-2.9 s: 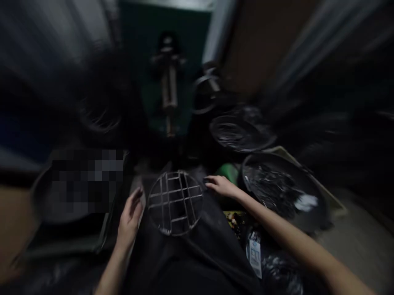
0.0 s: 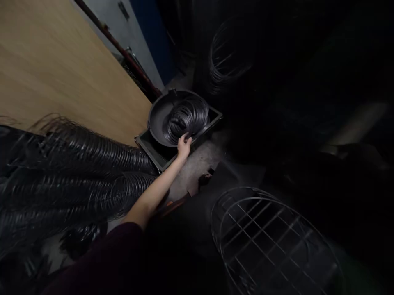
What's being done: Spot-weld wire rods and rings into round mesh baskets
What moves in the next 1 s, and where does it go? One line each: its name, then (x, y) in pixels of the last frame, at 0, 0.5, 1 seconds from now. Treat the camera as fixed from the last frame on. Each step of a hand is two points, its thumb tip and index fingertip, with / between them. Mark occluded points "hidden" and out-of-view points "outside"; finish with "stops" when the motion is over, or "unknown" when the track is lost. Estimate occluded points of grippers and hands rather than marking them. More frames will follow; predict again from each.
thin wire ring: hidden (179, 121) (152, 113)
left hand: (190, 138)/(188, 133) (187, 126)/(185, 127) (147, 115)/(146, 117)

